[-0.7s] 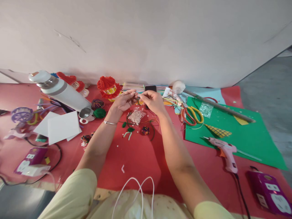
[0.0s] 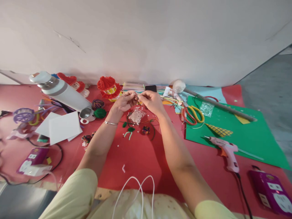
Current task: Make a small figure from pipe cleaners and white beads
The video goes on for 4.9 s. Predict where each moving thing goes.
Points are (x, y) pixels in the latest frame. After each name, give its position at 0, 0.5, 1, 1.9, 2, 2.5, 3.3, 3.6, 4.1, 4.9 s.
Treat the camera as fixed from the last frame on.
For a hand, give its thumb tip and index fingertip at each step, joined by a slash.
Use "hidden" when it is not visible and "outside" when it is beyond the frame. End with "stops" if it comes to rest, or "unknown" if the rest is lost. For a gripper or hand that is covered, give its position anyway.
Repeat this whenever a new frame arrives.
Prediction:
left hand: (135, 94)/(134, 95) (135, 95)/(134, 94) (135, 93)/(134, 94) (137, 95)/(136, 96) (138, 95)/(136, 97) (143, 98)/(140, 100) (142, 105)/(141, 107) (142, 98)/(142, 99) (141, 95)/(138, 97) (142, 97)/(141, 99)
right hand: (138, 96)/(138, 99) (139, 96)/(139, 100) (138, 96)/(139, 99) (139, 97)/(139, 99) (139, 97)/(139, 99) (139, 103)/(138, 96) (145, 103)/(144, 106) (145, 100)/(145, 102) (143, 97)/(142, 99) (143, 99)/(143, 101)

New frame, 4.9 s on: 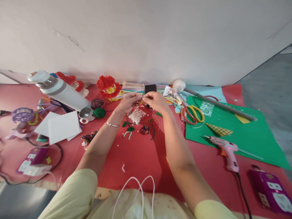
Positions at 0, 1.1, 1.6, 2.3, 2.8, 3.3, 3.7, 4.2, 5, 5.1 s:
left hand: (142, 97)/(140, 99) (138, 102)/(138, 104) (139, 100)/(141, 99) (139, 96)/(139, 95) (141, 98)/(141, 97) (141, 97)/(138, 102) (140, 95)/(139, 98) unknown

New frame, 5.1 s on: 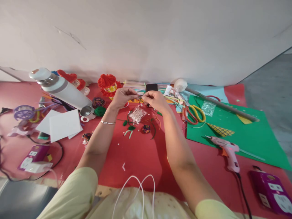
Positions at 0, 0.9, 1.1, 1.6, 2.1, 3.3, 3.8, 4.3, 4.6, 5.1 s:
left hand: (138, 97)/(137, 94) (134, 93)/(131, 92) (134, 92)/(130, 91) (134, 91)/(131, 92) (135, 91)/(132, 91) (141, 95)/(138, 93) (141, 93)/(139, 92) (138, 103)/(137, 105) stops
right hand: (142, 97)/(143, 100) (139, 95)/(140, 99) (137, 94)/(138, 97) (137, 94)/(138, 97) (137, 94)/(138, 98) (139, 97)/(136, 93) (140, 96)/(139, 96) (147, 88)/(147, 91) stops

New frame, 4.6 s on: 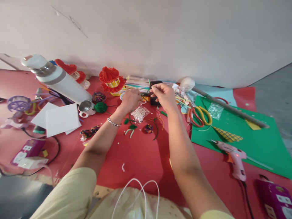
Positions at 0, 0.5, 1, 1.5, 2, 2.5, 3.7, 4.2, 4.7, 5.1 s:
dark green and orange strand: (157, 129) (157, 129) (157, 129) (157, 129) (157, 129) hidden hidden hidden (167, 158) (167, 158)
left hand: (141, 101)/(141, 102) (142, 102)/(143, 103) (144, 101)/(144, 103) (142, 98)/(143, 99) (151, 114)/(153, 113) unknown

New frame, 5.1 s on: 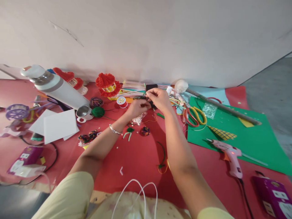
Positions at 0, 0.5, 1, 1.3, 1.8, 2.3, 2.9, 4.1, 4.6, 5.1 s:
thin green pipe cleaner piece strung with white beads: (144, 97) (141, 97) (141, 98) (141, 98) (141, 99) (141, 99) (141, 99) (139, 99) (143, 101) (139, 102)
left hand: (150, 108)/(149, 108) (140, 94)/(139, 94) (141, 95)/(138, 96) (142, 95)/(140, 97) (141, 95)/(140, 96) (141, 96)/(140, 96) (142, 96)/(140, 97) (140, 93)/(137, 98) (140, 100)/(137, 100) (143, 130)/(139, 130)
right hand: (147, 93)/(146, 95) (143, 95)/(142, 96) (143, 96)/(142, 99) (143, 96)/(142, 99) (142, 98)/(142, 101) (143, 97)/(142, 101) (142, 98)/(142, 101) (142, 101)/(140, 98) (143, 101)/(143, 103) (144, 103)/(143, 105)

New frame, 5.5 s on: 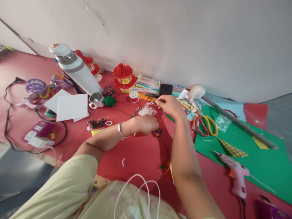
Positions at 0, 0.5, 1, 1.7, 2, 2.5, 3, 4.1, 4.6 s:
left hand: (147, 130)/(148, 131) (150, 122)/(152, 124) (154, 89)/(153, 90) (154, 93)/(154, 90) (155, 93)/(154, 91) (155, 94)/(154, 92) (155, 94)/(154, 93) (156, 95)/(155, 95) (160, 93)/(153, 98)
right hand: (158, 102)/(156, 104) (158, 99)/(157, 100) (158, 93)/(157, 97) (158, 95)/(157, 99) (157, 96)/(157, 99) (157, 96)/(157, 100) (158, 96)/(157, 100) (157, 96)/(156, 99) (154, 98)/(154, 92)

